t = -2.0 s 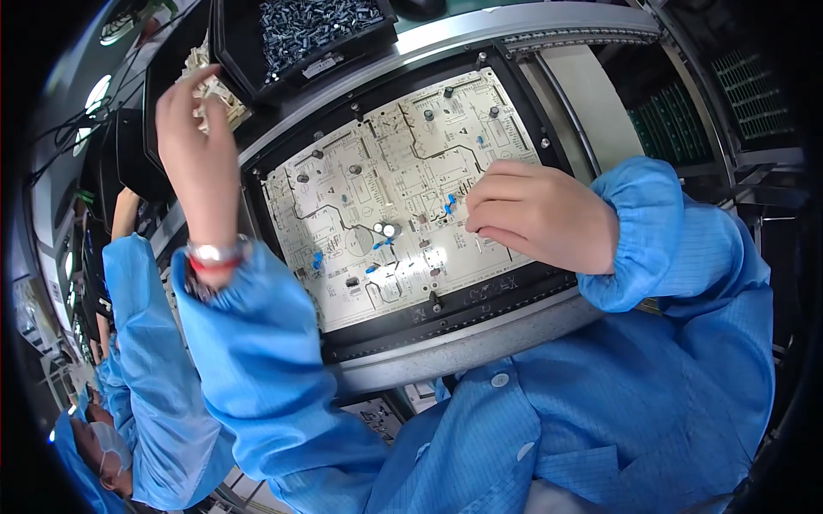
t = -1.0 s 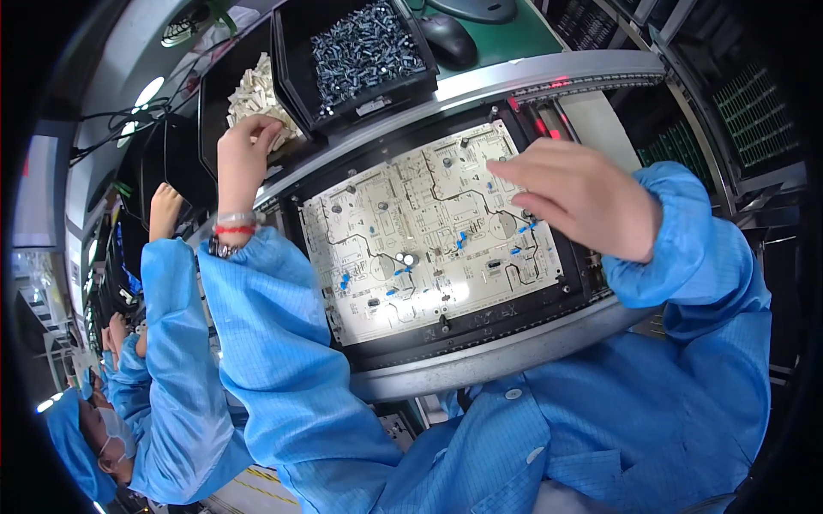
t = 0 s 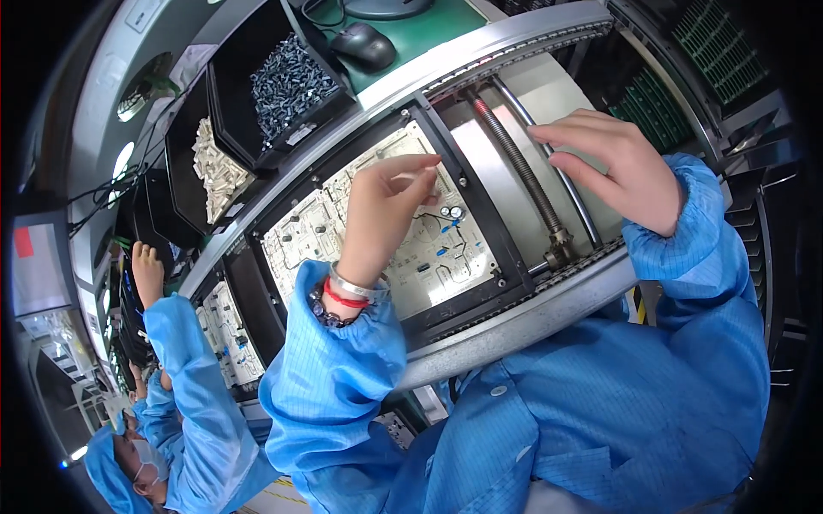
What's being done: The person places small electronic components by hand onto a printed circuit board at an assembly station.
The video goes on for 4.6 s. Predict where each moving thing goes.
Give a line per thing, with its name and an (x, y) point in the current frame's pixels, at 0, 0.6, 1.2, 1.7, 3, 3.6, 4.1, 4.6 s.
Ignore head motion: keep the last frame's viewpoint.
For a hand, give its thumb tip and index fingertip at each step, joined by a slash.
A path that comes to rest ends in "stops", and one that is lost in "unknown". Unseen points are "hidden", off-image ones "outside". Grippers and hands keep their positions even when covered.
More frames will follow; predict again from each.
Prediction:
cream printed circuit board: hidden hidden hidden hidden hidden (498, 228) (505, 152) (523, 117)
black board carrier frame: hidden hidden hidden hidden hidden (328, 472) (359, 443) (367, 490)
small white connector: (433, 167) (432, 190) hidden hidden hidden hidden hidden hidden
left hand: (434, 175)/(440, 165) (431, 205)/(430, 170) (425, 207)/(430, 171) (351, 207)/(371, 183) (334, 262)/(313, 254) (246, 450)/(241, 441) (316, 456)/(316, 459) outside
right hand: (561, 158)/(538, 128) (555, 161)/(535, 136) (559, 167)/(541, 142) (753, 305)/(748, 291) unknown

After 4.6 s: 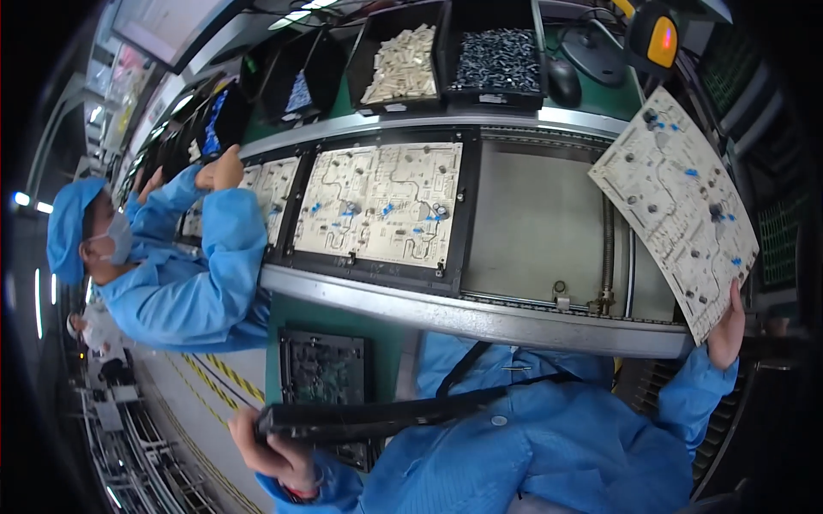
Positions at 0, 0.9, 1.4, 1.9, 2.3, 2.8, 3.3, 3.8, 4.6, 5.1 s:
cream printed circuit board: (679, 206) (669, 240) (576, 39) outside (640, 172) (528, 294) (521, 289) (592, 236) (579, 229) (579, 229)
black board carrier frame: (386, 415) (506, 289) (506, 289) (506, 289) (506, 289) (518, 290) (518, 288) (590, 240) (578, 232) (578, 232)
left hand: (271, 431)/(248, 410) (568, 214)/(574, 169) (328, 15)/outside (440, 18)/outside (351, 130)/(307, 66) (417, 290)/(378, 243) (414, 287)/(384, 236) (502, 196)/(493, 141) (514, 207)/(525, 161) (498, 286)/(523, 275)
right hand: (732, 279)/(718, 263) (725, 312)/(716, 289) unknown

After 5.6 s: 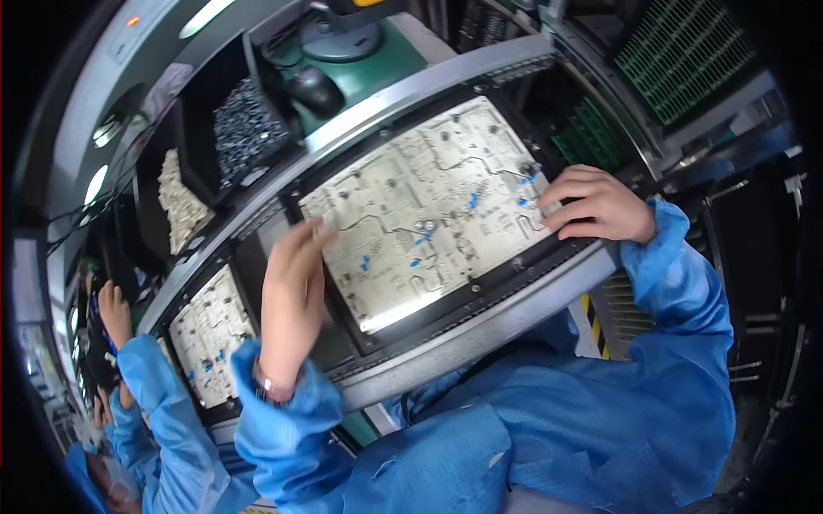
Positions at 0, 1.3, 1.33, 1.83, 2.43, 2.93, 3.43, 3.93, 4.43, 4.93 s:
small white connector: hidden hidden hidden hidden hidden (295, 280) (299, 279) (304, 269) (382, 206) (390, 204)
left hand: (312, 272)/(326, 239) (305, 231)/(319, 198) (306, 231)/(319, 200) (270, 211)/(276, 186) (204, 227)/(213, 210) (321, 286)/(318, 257) (322, 279)/(322, 258) (328, 271)/(328, 250) (383, 229)/(379, 198) (385, 231)/(385, 198)
right hand: (566, 240)/(553, 226) (473, 95)/(468, 80) (478, 96)/(474, 83) (442, 88)/(450, 82) (260, 150)/(263, 149) (308, 219)/(306, 210) (395, 288)/(377, 287) (405, 290)/(386, 288) (398, 294)/(377, 285) (258, 111)/(265, 108)

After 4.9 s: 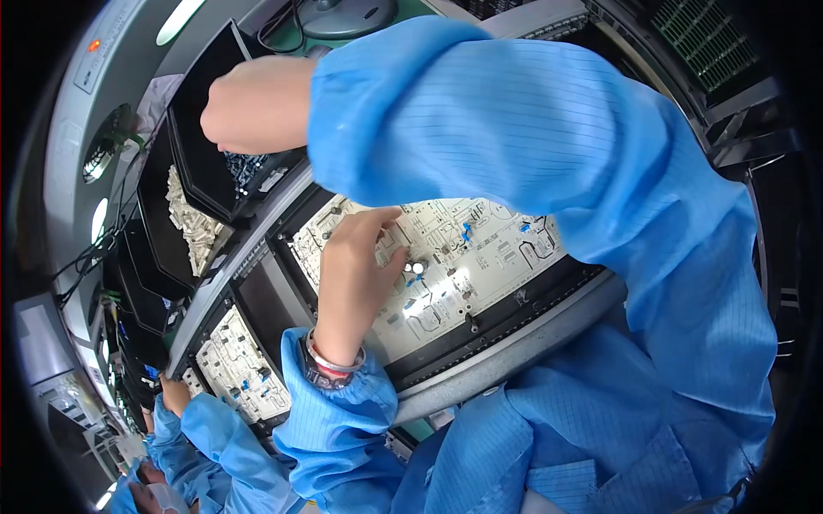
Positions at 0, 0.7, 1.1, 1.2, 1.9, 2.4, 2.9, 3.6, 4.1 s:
small white connector: (400, 233) (374, 256) (359, 271) (359, 271) (359, 271) hidden hidden hidden hidden
small white connector: hidden hidden hidden hidden (239, 237) (379, 228) (457, 190) (447, 198) hidden
left hand: (401, 250)/(397, 214) (201, 233)/(202, 232) (210, 229)/(205, 227) (211, 230)/(207, 228) (241, 254)/(229, 225) (386, 245)/(383, 214) (456, 206)/(452, 177) (446, 210)/(441, 185) (441, 210)/(439, 193)
right hand: (233, 138)/(242, 131) (251, 147)/(246, 144) (316, 188)/(301, 185) (400, 228)/(382, 222) (482, 266)/(463, 266) (475, 274)/(454, 269) (538, 156)/(532, 143) (530, 172)/(525, 163) (530, 172)/(527, 161)

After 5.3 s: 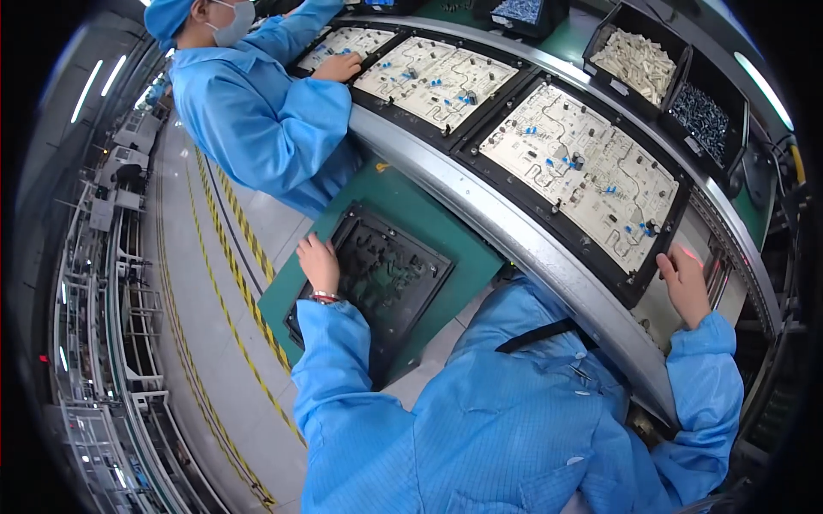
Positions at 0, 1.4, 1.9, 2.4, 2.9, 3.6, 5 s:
black board carrier frame: (375, 285) (714, 329) (703, 325) (734, 324) (706, 268) stops
cream printed circuit board: hidden hidden hidden hidden outside outside (721, 307)
left hand: (328, 240)/(320, 240) (644, 304)/(654, 214) (669, 281)/(676, 257) (686, 329)/(718, 319) (646, 368)/(668, 383) (673, 428)/(688, 433) (670, 301)/(698, 268)
right hand: (659, 255)/(667, 267) (760, 419)/(753, 405) (753, 362)/(743, 365) (765, 393)/(778, 387) unknown

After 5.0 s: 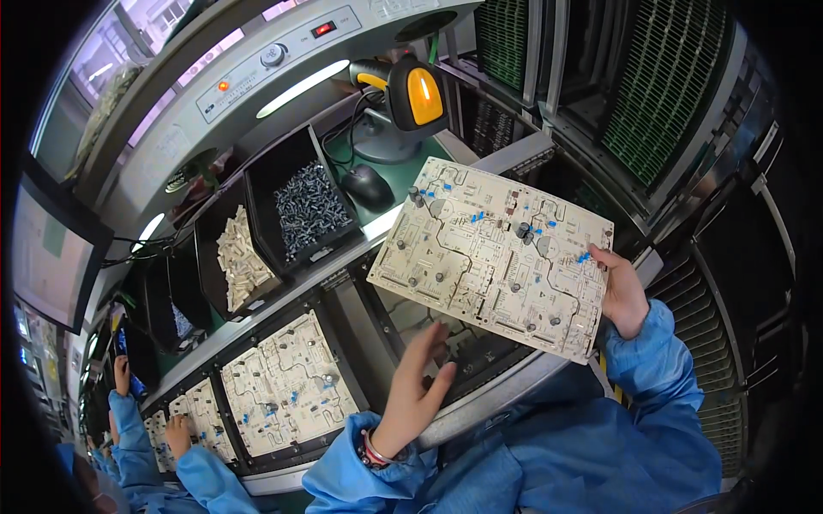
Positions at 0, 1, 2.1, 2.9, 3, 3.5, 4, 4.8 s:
cream printed circuit board: (495, 257) (480, 284) (441, 302) stops
left hand: (451, 367)/(435, 321) (302, 341)/(314, 302) (416, 393)/(414, 353) (404, 408)/(399, 364) (395, 416)/(397, 369) (408, 408)/(395, 369) (392, 369)/(391, 347) (354, 308)/(357, 296)
right hand: (590, 246)/(568, 242) (586, 260)/(577, 232) (548, 293)/(544, 248) (492, 342)/(486, 324) (531, 322)/(513, 292) (558, 288)/(547, 286) (443, 242)/(428, 227) (478, 207)/(470, 202)

